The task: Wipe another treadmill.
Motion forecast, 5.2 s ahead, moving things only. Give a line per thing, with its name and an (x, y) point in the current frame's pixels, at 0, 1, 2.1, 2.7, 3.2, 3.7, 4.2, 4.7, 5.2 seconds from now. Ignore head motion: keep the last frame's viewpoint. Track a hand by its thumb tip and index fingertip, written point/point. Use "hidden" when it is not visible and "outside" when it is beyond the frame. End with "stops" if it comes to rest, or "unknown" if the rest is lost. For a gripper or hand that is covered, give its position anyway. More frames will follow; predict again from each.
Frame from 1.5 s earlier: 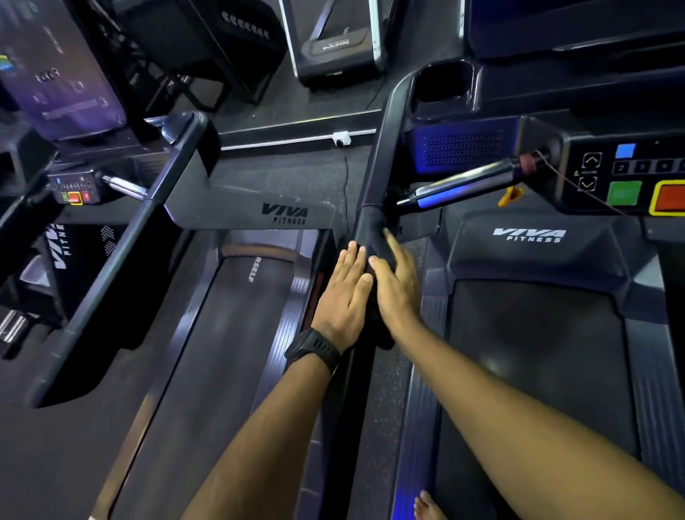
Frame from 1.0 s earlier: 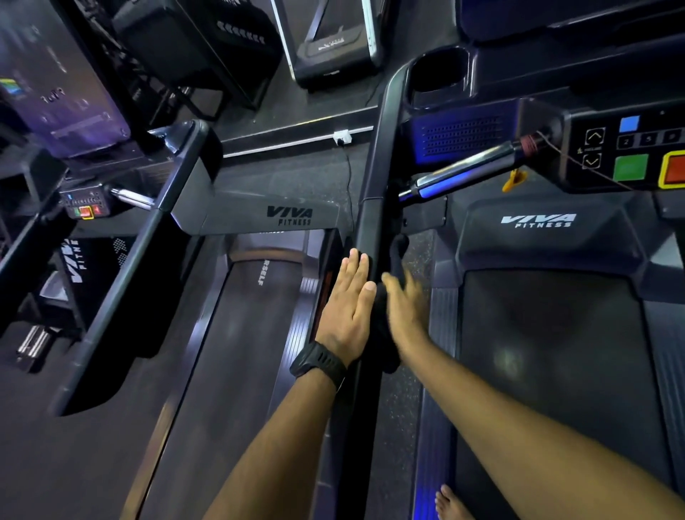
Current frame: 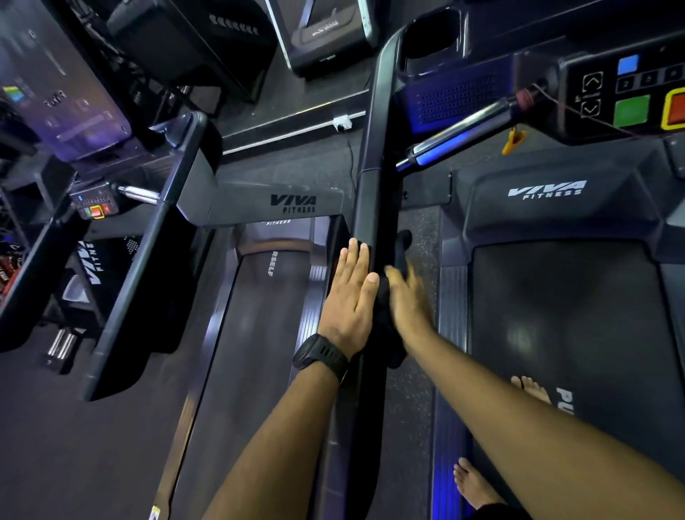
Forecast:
dark cleaning cloth: (395, 295) (394, 322) (384, 327) (390, 351) (383, 335) (391, 376) (380, 356) (388, 401) (376, 381)
left hand: (371, 272)/(361, 245) (372, 294)/(361, 261) (367, 319)/(360, 282) (368, 328)/(360, 290) (366, 335)/(359, 295) (364, 349)/(358, 307) (362, 356)/(357, 313) (364, 371)/(356, 322) (359, 382)/(357, 333)
right hand: (386, 263)/(395, 252) (389, 287)/(399, 276) (376, 323)/(386, 297) (377, 330)/(389, 310) (372, 334)/(383, 306) (380, 349)/(389, 326) (370, 357)/(379, 326) (380, 372)/(388, 346) (366, 387)/(373, 350)

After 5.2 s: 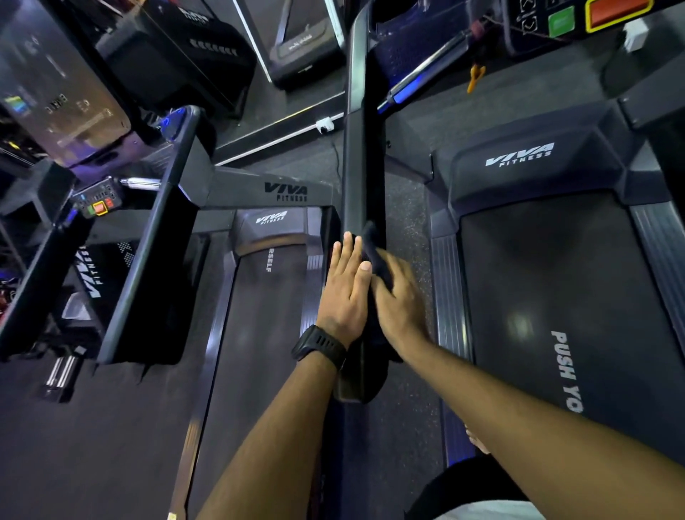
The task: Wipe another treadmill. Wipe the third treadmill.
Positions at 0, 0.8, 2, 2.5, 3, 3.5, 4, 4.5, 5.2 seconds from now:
dark cleaning cloth: (379, 270) (382, 284) (386, 328) (378, 326) (380, 324) (427, 245) outside hidden hidden
left hand: (363, 262)/(358, 238) (365, 284)/(356, 259) (363, 319)/(353, 289) (362, 337)/(350, 304) (377, 360)/(357, 319) (400, 251)/(390, 229) outside unknown
right hand: (370, 270)/(373, 249) (375, 280)/(384, 258) (375, 327)/(386, 302) (374, 332)/(379, 302) (369, 316)/(375, 295) (437, 210)/(449, 209) outside unknown

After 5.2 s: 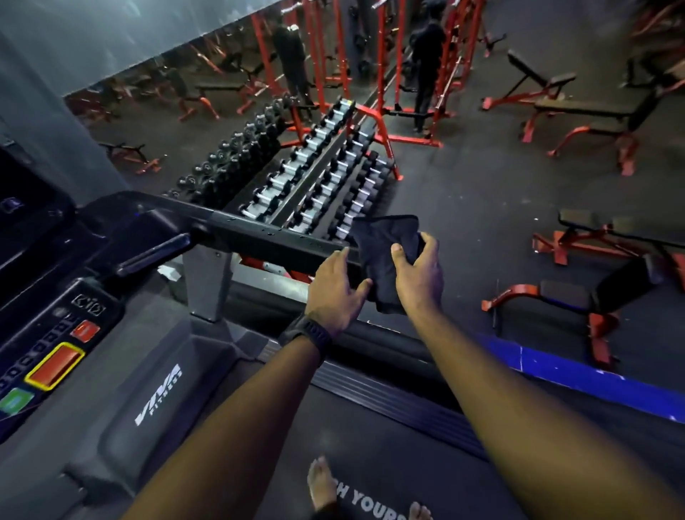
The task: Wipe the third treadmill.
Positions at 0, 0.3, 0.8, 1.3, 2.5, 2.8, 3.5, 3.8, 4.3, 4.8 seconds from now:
dark cleaning cloth: (385, 259) (383, 252) (373, 253) (374, 262) (377, 249) (375, 246) (361, 244) (359, 247) (350, 254) (346, 252)
left hand: (369, 279)/(343, 248) (371, 269)/(356, 237) (359, 259)/(351, 236) (359, 262)/(347, 237) (358, 265)/(352, 238) (356, 266)/(350, 238) (344, 268)/(337, 238) (339, 264)/(332, 235) (329, 256)/(323, 234) (327, 258)/(321, 232)
right hand: (396, 242)/(418, 234) (393, 241)/(417, 234) (362, 244)/(382, 243) (363, 237)/(376, 246) (369, 245)/(389, 242) (359, 250)/(379, 241) (346, 246)/(366, 242) (343, 239)/(364, 241) (335, 230)/(354, 236) (329, 230)/(349, 236)

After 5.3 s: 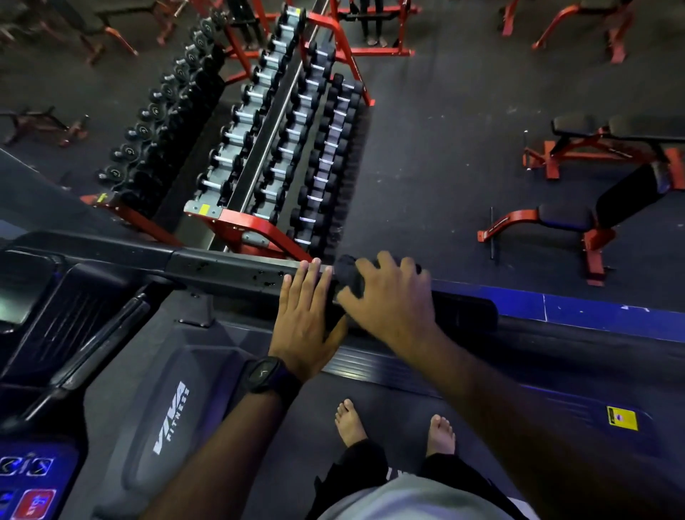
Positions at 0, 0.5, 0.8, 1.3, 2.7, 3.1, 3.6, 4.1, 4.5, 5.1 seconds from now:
dark cleaning cloth: (364, 281) (352, 284) (346, 295) (329, 271) (285, 274) (274, 271) (252, 269) (241, 255) (227, 262) (221, 254)
left hand: (346, 310)/(324, 265) (328, 308)/(301, 264) (324, 308)/(297, 263) (315, 310)/(290, 262) (283, 305)/(255, 258) (269, 304)/(243, 258) (257, 302)/(214, 255) (245, 298)/(209, 255) (236, 298)/(196, 253) (223, 295)/(186, 250)
right hand: (340, 290)/(363, 273) (330, 278)/(352, 266) (319, 273)/(342, 265) (308, 301)/(332, 278) (259, 269)/(284, 259) (248, 266)/(275, 254) (230, 266)/(257, 254) (214, 281)/(243, 262) (199, 266)/(229, 252) (190, 270)/(217, 249)

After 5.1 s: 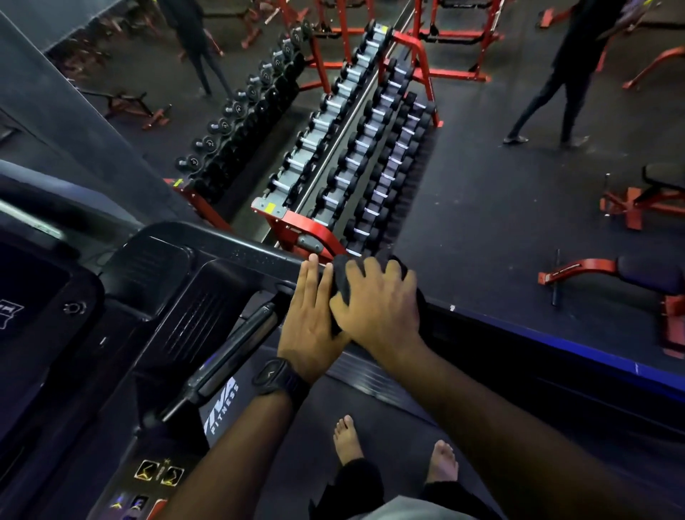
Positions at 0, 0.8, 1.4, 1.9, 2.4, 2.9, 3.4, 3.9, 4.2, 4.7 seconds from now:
dark cleaning cloth: (366, 279) (339, 278) (329, 268) (320, 277) (315, 275) (303, 263) (299, 261) (290, 251) stops
left hand: (359, 321)/(325, 267) (334, 312)/(305, 266) (326, 308)/(290, 261) (317, 301)/(277, 255) (305, 301)/(265, 262) (299, 302)/(264, 261) (295, 301)/(263, 261) (291, 297)/(256, 261) (291, 294)/(252, 262) (292, 294)/(252, 257)
right hand: (337, 292)/(357, 271) (315, 281)/(339, 267) (302, 283)/(325, 261) (297, 265)/(317, 255) (289, 259)/(312, 248) (278, 277)/(295, 248) (272, 259)/(294, 242) (268, 270)/(282, 248) (266, 276)/(281, 249) (265, 249)/(285, 239)

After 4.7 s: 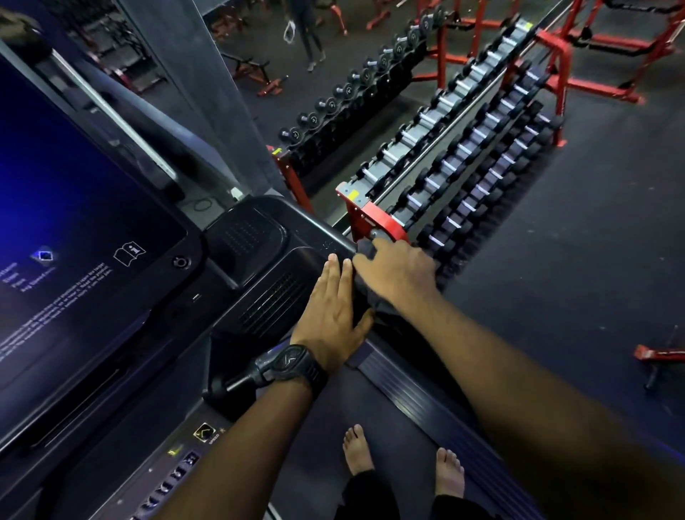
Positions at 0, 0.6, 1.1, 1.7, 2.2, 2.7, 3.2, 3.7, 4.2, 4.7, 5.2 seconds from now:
dark cleaning cloth: (379, 263) (357, 251) (345, 252) (318, 225) (309, 221) (310, 219) (301, 212) (292, 206) (262, 217) (252, 222) (259, 224)
left hand: (373, 306)/(344, 256) (356, 299)/(314, 255) (350, 297)/(291, 246) (328, 293)/(279, 243) (314, 285)/(273, 236) (313, 278)/(271, 235) (310, 271)/(270, 229) (304, 269)/(262, 229) (292, 282)/(249, 245) (284, 296)/(238, 265) (283, 298)/(238, 267)
right hand: (359, 252)/(379, 245) (336, 281)/(348, 241) (327, 242)/(344, 222) (297, 249)/(309, 213) (291, 225)/(307, 201) (289, 235)/(306, 208) (278, 231)/(291, 202) (274, 215)/(284, 193) (258, 243)/(255, 221) (244, 248)/(238, 225) (246, 255)/(245, 225)

